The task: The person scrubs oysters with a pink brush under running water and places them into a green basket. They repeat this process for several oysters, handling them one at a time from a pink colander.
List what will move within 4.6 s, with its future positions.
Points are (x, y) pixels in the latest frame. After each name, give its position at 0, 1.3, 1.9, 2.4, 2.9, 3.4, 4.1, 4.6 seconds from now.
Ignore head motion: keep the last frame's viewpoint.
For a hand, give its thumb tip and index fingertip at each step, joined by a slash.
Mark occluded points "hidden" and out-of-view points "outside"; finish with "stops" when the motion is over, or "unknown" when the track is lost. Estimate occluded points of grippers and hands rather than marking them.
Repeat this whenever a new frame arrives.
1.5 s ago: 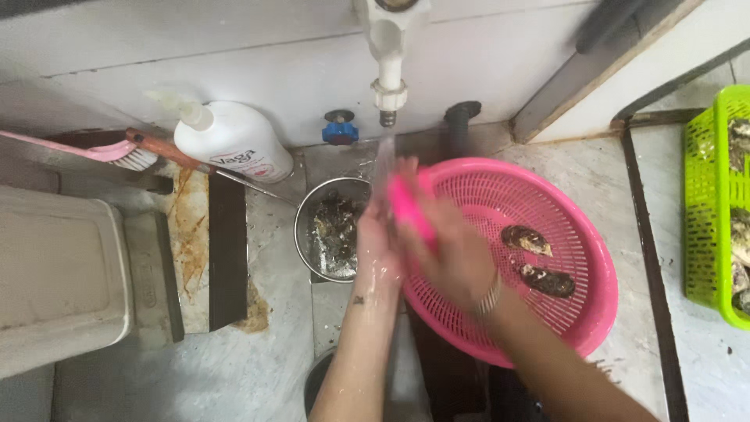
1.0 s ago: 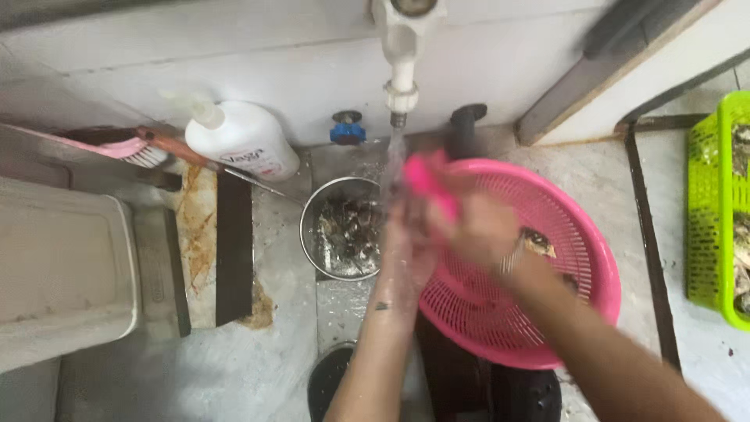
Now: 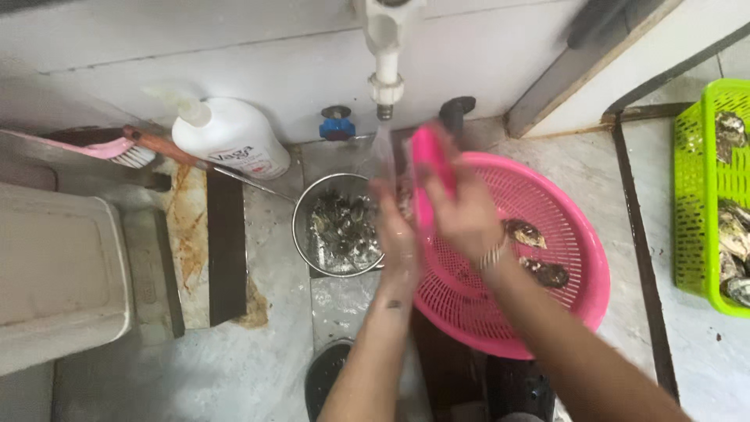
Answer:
pink scrub brush: (428, 176) (422, 216) (431, 193) (467, 169) (445, 199) (436, 188) (481, 201) (428, 224)
oyster: (404, 199) hidden hidden (416, 201) (406, 200) (405, 198) (408, 189) (386, 191)
left hand: (380, 167)/(382, 158) (381, 179)/(410, 175) (422, 187)/(430, 181) (392, 157)/(400, 164) (397, 177)/(416, 223) (404, 187)/(412, 172) (397, 172)/(385, 150) (367, 183)/(366, 173)
right hand: (414, 184)/(423, 147) (414, 191)/(422, 160) (423, 176)/(421, 161) (463, 171)/(491, 110) (435, 189)/(436, 154) (416, 193)/(421, 166) (485, 201)/(494, 153) (429, 233)/(427, 192)

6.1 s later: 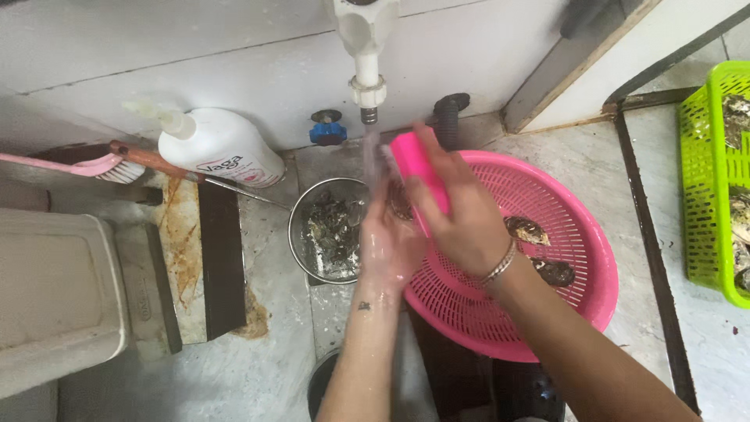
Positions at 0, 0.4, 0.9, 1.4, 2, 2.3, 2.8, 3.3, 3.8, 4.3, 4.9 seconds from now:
pink scrub brush: (418, 175) (409, 217) (407, 203) (406, 205) (452, 217) (428, 176) (420, 194) (431, 233) (597, 267) outside outside
oyster: (400, 199) hidden hidden hidden (373, 190) (403, 200) (397, 191) (392, 184) (579, 234) outside outside
left hand: (377, 165)/(406, 145) (363, 194)/(364, 158) (398, 185)/(408, 173) (400, 185)/(424, 205) (349, 171)/(378, 158) (379, 156)/(388, 135) (364, 166)/(402, 143) (359, 172)/(383, 153) (505, 198)/(524, 190) (530, 234)/(539, 213) (497, 268)/(525, 240)
right hand: (411, 183)/(416, 127) (403, 220)/(396, 184) (398, 235)/(396, 200) (388, 220)/(395, 176) (441, 228)/(431, 187) (417, 187)/(423, 125) (409, 227)/(411, 178) (424, 249)/(419, 202) (587, 253)/(585, 218) outside outside

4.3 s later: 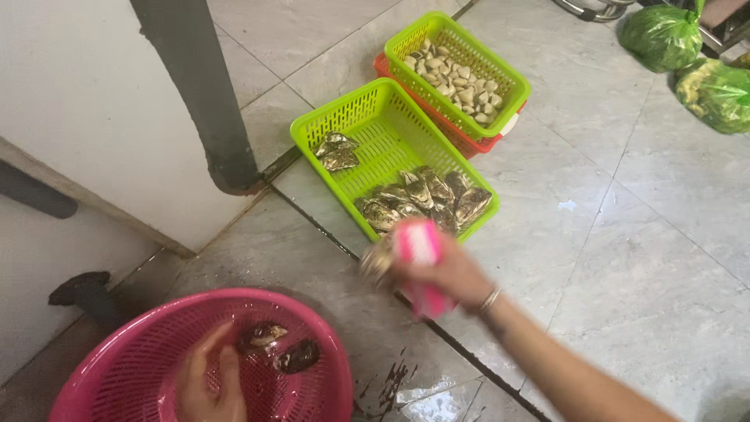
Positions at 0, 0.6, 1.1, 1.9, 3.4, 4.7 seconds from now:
pink scrub brush: (422, 265) (426, 130) (412, 141) (146, 319) outside outside
oyster: (379, 263) (422, 152) (406, 158) (361, 175) hidden hidden
oyster: (262, 336) (268, 341) (212, 353) (17, 404) outside hidden
left hand: (238, 356)/(235, 329) (270, 380)/(269, 340) (225, 358)/(220, 329) outside/(7, 354) outside outside
right hand: (396, 273)/(396, 234) (427, 158)/(426, 125) (402, 160)/(417, 135) (130, 322)/(124, 290) outside outside

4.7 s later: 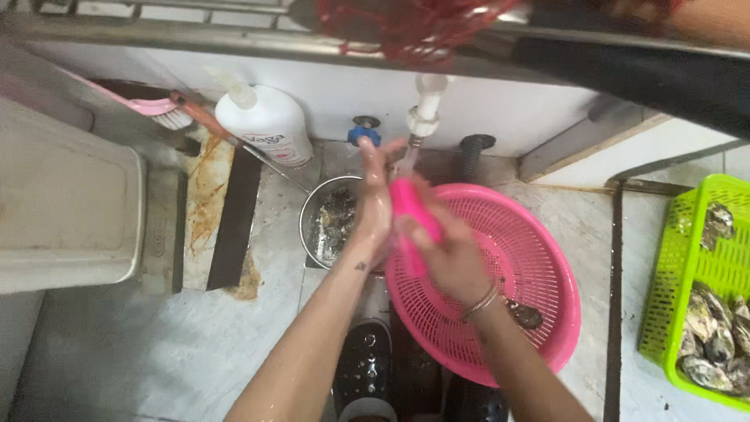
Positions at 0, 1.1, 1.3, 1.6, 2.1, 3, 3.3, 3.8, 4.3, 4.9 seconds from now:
pink scrub brush: (411, 224) (424, 197) (441, 180) (430, 183) (401, 209) (439, 193) (418, 213) (416, 211) (441, 186) (429, 218)
oyster: hidden (400, 191) (412, 199) (408, 199) (406, 204) (402, 212) (394, 214) (404, 212) (414, 211) (416, 209)
left hand: (362, 131)/(416, 138) (411, 146)/(425, 155) (410, 159)/(432, 151) (406, 176)/(420, 156) (367, 156)/(415, 155) (407, 185)/(420, 184) (398, 161)/(423, 164) (401, 183)/(418, 178) (404, 173)/(424, 171) (413, 179)/(419, 172)
right hand: (402, 217)/(406, 181) (426, 195)/(422, 164) (431, 204)/(429, 162) (424, 180)/(430, 145) (411, 216)/(423, 195) (443, 185)/(460, 148) (402, 233)/(401, 209) (422, 211)/(426, 179) (429, 194)/(440, 156) (417, 215)/(431, 173)

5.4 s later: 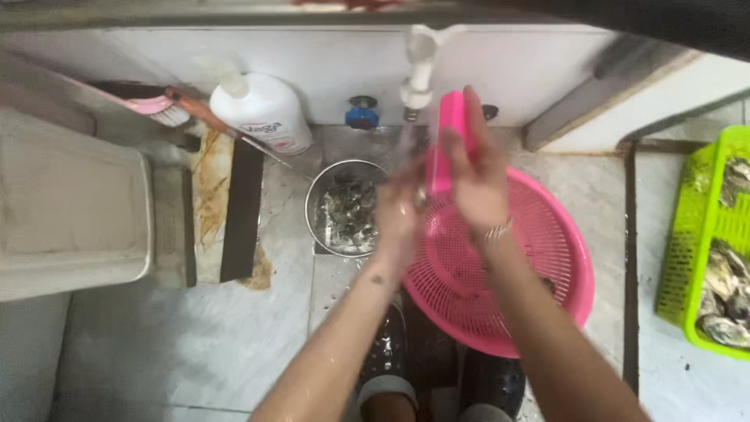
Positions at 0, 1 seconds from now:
pink scrub brush: (449, 142) (428, 185)
left hand: (411, 164)/(426, 152) (397, 147)/(424, 157)
right hand: (436, 156)/(451, 116) (407, 198)/(419, 169)

